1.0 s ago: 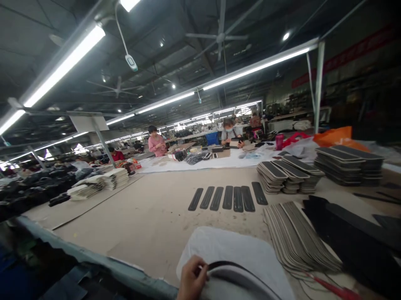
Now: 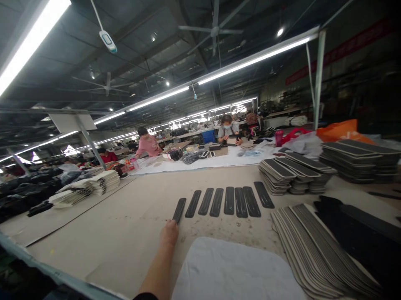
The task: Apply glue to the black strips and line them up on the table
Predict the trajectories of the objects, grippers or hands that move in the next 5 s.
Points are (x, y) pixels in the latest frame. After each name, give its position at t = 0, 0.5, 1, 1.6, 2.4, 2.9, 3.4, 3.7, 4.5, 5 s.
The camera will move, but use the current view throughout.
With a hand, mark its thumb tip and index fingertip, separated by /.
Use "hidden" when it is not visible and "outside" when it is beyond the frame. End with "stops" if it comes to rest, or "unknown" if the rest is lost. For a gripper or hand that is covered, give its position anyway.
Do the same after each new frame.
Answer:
left hand: (175, 223)/(176, 227) (181, 217)/(179, 218) (205, 205)/(203, 206) outside outside outside outside outside outside outside

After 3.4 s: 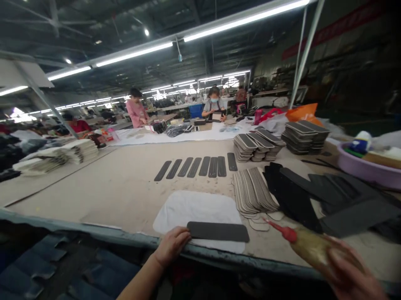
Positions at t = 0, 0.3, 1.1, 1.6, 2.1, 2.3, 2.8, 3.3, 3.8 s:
glue squeeze bottle with red nozzle: (316, 252) (236, 241) (219, 235) (258, 235) (221, 242) (225, 242) (237, 246) (242, 247) (271, 237)
black rounded strip: (218, 232) (213, 227) (213, 223) (214, 223) (215, 224) (216, 223) (216, 224) (218, 223) (219, 223)
right hand: (330, 253)/(329, 240) (236, 243)/(243, 232) (220, 239)/(223, 233) (258, 236)/(263, 232) (224, 245)/(226, 239) (227, 244)/(228, 239) (240, 248)/(244, 242) (243, 250)/(245, 244) (272, 238)/(277, 235)

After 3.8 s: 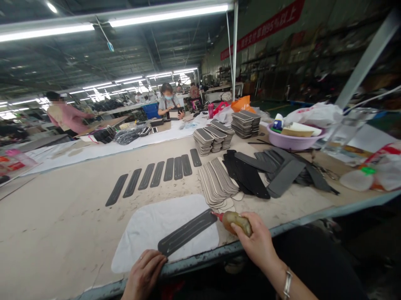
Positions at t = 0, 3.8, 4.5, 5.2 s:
glue squeeze bottle with red nozzle: (236, 223) (310, 205) (334, 212) (286, 217)
black rounded strip: (187, 232) (101, 195) stops
black rounded strip: (285, 177) (285, 177) (289, 173) (269, 184)
left hand: (161, 261)/(166, 260) (190, 179)/(190, 180) (288, 194)/(279, 189) (245, 192)/(247, 190)
right hand: (236, 224)/(240, 219) (324, 206)/(317, 202) (349, 212)/(341, 209) unknown

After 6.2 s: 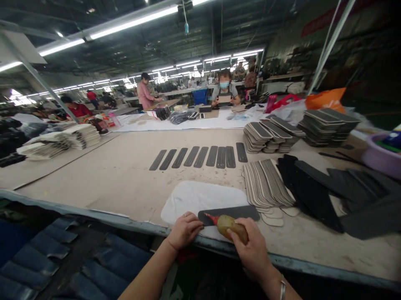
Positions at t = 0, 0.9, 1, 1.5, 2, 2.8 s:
glue squeeze bottle with red nozzle: (231, 228) (282, 231) (283, 232) (239, 234) (261, 238) (295, 243)
right hand: (232, 230)/(235, 225) (281, 232)/(287, 229) (281, 233)/(288, 230) (243, 237)/(244, 232) (263, 241)/(268, 236) (295, 243)/(303, 239)

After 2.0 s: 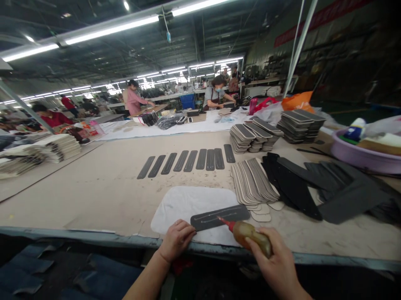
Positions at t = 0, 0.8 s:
glue squeeze bottle with red nozzle: (250, 237) (281, 237)
right hand: (252, 240)/(256, 233) (281, 237)/(287, 232)

